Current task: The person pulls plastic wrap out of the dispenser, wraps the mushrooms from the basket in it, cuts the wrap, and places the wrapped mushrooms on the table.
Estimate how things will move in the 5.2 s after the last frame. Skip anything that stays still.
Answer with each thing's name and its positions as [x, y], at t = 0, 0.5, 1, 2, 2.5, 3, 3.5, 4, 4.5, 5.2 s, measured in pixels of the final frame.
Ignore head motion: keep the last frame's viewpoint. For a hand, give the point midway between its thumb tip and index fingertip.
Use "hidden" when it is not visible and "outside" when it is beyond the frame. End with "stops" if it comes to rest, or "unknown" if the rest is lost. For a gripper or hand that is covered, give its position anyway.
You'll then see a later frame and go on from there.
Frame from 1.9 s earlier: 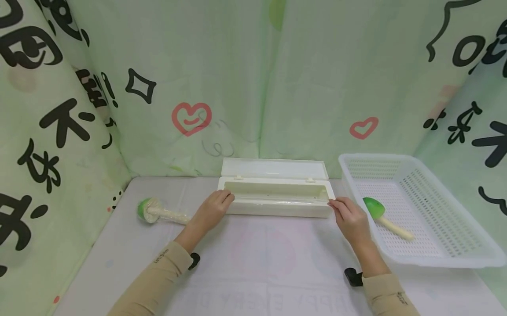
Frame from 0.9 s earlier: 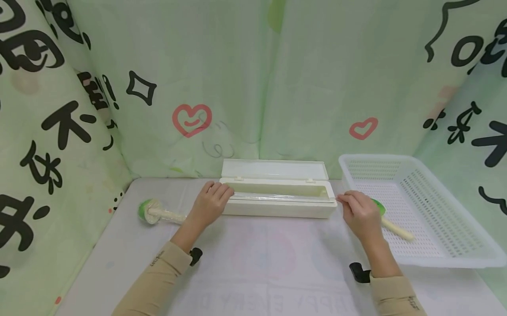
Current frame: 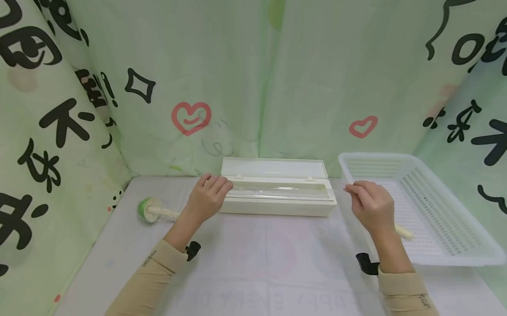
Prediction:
clear plastic wrap: [284, 191] [285, 189] [287, 185] [292, 177] [293, 174] [294, 172] [295, 170] [299, 184] [294, 235] [288, 250]
left hand: [236, 183] [236, 180] [236, 175] [238, 161] [240, 156] [241, 153] [239, 149] [250, 179] [250, 256] [245, 307]
right hand: [353, 186] [361, 182] [369, 176] [384, 161] [391, 155] [395, 151] [399, 145] [406, 159] [402, 239] [359, 303]

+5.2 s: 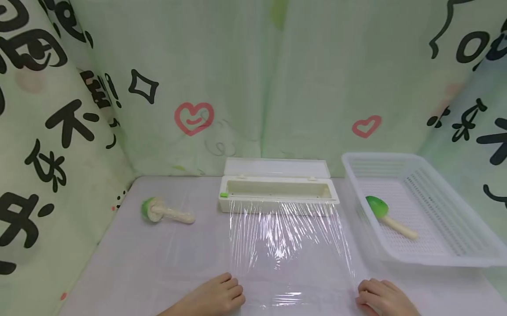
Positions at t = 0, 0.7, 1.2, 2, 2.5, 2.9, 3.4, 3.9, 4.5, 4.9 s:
green-capped toy mushroom: [387, 218] [387, 218] [387, 218] [387, 218] [383, 212] [376, 208] [380, 187] [341, 196] [272, 262] [264, 274]
left hand: [248, 306] [246, 300] [250, 292] [250, 297] [251, 302] stops
right hand: [362, 303] [354, 304] [356, 301] [389, 177] [373, 202] [369, 205] [376, 186] [339, 194] [275, 260] [266, 273]

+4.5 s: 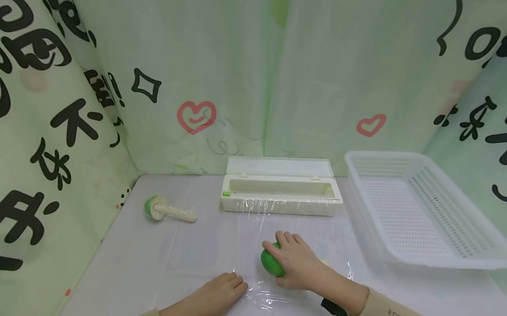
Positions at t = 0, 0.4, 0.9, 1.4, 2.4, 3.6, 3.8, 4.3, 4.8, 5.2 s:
clear plastic wrap: [284, 231] [284, 231] [284, 231] [290, 247] [292, 241] [294, 231] [294, 229] [293, 228] [290, 223] [289, 221]
green-capped toy mushroom: [274, 262] [265, 274] [272, 273] [281, 272] [281, 263] [283, 236] [283, 235] [282, 233] [279, 230] [279, 229]
left hand: [253, 300] [253, 302] [252, 295] [252, 292] [248, 277] [256, 217] [258, 217] [266, 220] [259, 213] [271, 221]
right hand: [277, 260] [268, 272] [272, 271] [330, 289] [345, 272] [331, 237] [330, 238] [320, 232] [295, 238] [293, 235]

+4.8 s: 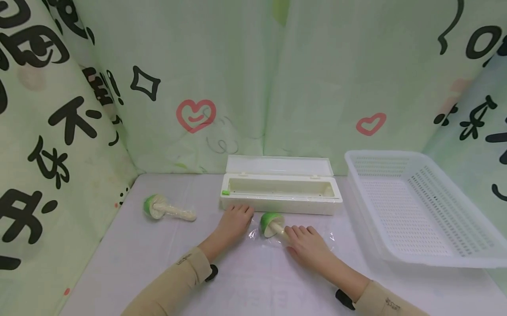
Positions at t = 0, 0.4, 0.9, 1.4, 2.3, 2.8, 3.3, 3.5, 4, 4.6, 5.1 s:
clear plastic wrap: [290, 222] [289, 220] [290, 220] [291, 217] [287, 210] [287, 207] [289, 205] [288, 207] [290, 209] stops
green-capped toy mushroom: [278, 229] [278, 228] [278, 229] [280, 229] [282, 216] [281, 211] [282, 208] [283, 210] [286, 216] stops
left hand: [258, 212] [270, 220] [278, 225] [279, 225] [283, 217] [277, 209] [277, 206] [277, 207] [279, 212] stops
right hand: [294, 237] [292, 234] [293, 233] [295, 230] [297, 216] [300, 212] [304, 211] [305, 212] [311, 218] [315, 221] [318, 221]

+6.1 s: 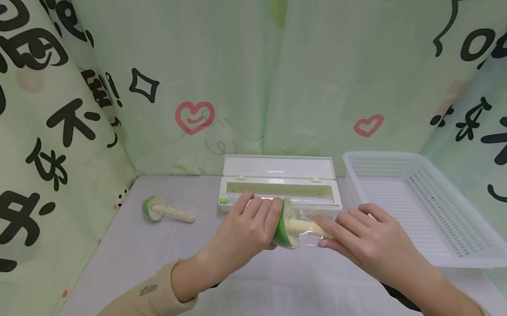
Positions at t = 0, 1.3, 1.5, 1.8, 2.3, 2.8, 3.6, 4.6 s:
clear plastic wrap: [299, 219] [279, 235] [283, 236] [284, 236] [284, 235] [284, 233] [283, 226] [285, 217]
green-capped toy mushroom: [292, 226] [285, 274] [284, 273] [283, 268] [283, 267] [283, 263] [280, 254] [284, 234]
left hand: [280, 218] [279, 275] [278, 273] [278, 271] [277, 269] [276, 266] [279, 257] [284, 234]
right hand: [325, 228] [305, 274] [303, 271] [301, 268] [306, 268] [312, 270] [296, 254] [299, 237]

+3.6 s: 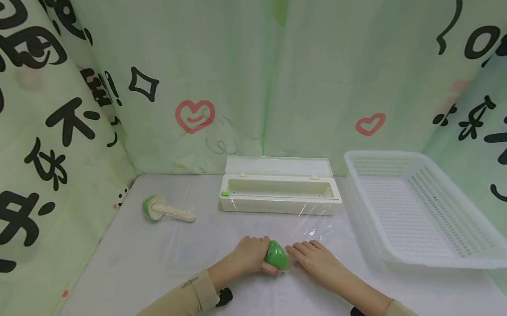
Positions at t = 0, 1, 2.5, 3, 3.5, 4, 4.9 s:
clear plastic wrap: [284, 226] [285, 217] [289, 213] [289, 215] [279, 216] [262, 220] [262, 220]
green-capped toy mushroom: [280, 256] [285, 235] [284, 218] [284, 220] [285, 222] [298, 221] [298, 221]
left hand: [279, 257] [285, 234] [286, 218] [286, 219] [265, 205] [240, 193] [236, 195]
right hand: [297, 254] [300, 237] [301, 216] [299, 219] [301, 221] [278, 195] [235, 192]

